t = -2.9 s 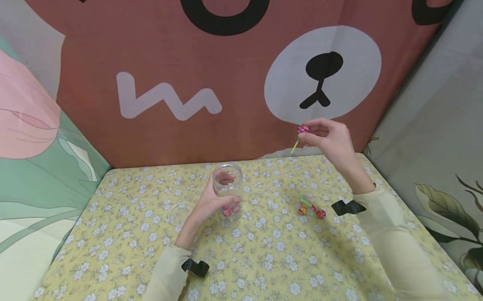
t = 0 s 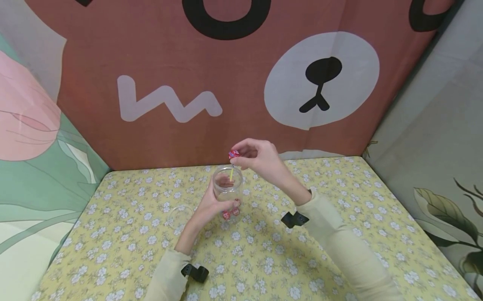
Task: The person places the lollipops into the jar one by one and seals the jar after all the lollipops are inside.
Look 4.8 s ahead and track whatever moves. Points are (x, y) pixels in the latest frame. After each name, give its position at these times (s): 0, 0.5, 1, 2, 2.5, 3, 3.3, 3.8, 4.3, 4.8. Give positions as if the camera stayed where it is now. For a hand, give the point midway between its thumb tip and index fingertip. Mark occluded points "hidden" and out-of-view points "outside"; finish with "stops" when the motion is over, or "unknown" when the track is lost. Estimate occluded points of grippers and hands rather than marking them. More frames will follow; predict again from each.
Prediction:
pink lollipop with yellow stick: (234, 156) (233, 159) (231, 162) (237, 201) stops
right hand: (233, 157) (232, 161) (231, 162) (235, 161) (238, 161) (248, 159) (254, 158) (268, 156) (280, 156) (291, 159)

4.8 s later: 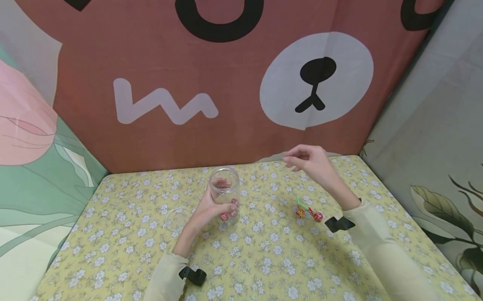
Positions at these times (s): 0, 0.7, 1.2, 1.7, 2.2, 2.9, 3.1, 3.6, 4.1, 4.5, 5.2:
orange lollipop with green stick: (300, 212) (300, 212) (300, 212) (300, 212) (300, 212) (300, 212) (300, 212) (297, 212) (292, 201) (285, 179) (264, 145)
right hand: (286, 159) (296, 167) (296, 176) (298, 185) (301, 198) (304, 207) (303, 210) (298, 215) (293, 202) (286, 180) (268, 145)

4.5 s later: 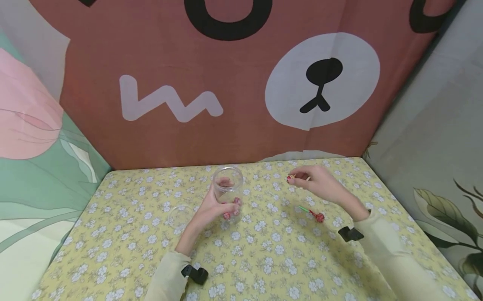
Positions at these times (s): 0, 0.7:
orange lollipop with green stick: (291, 179) (271, 143)
right hand: (290, 180) (273, 144)

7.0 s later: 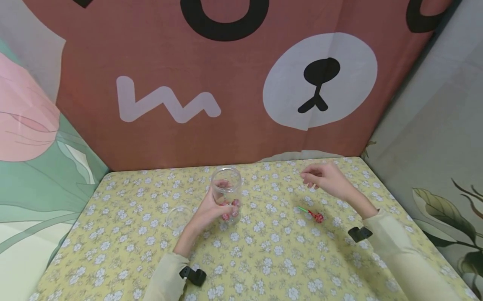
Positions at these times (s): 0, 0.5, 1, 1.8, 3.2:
red lollipop with green stick: (318, 217) (318, 217) (318, 217) (318, 214) (284, 153)
right hand: (303, 177) (313, 200) (315, 218) (316, 222) (284, 151)

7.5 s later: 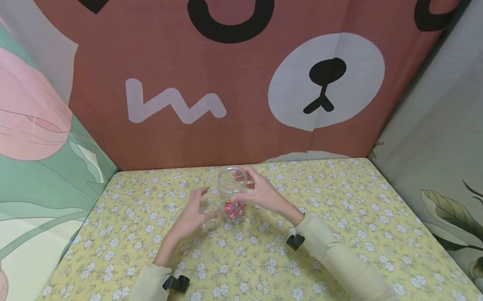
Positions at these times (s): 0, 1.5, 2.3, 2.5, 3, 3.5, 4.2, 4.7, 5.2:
clear plastic jar lid: (182, 217) (179, 193) (187, 186) (186, 180) (203, 170) (227, 174) (232, 177) stops
left hand: (216, 200) (189, 189) (191, 182) (193, 177) (208, 167) (238, 171) (238, 173) (247, 181) (239, 176)

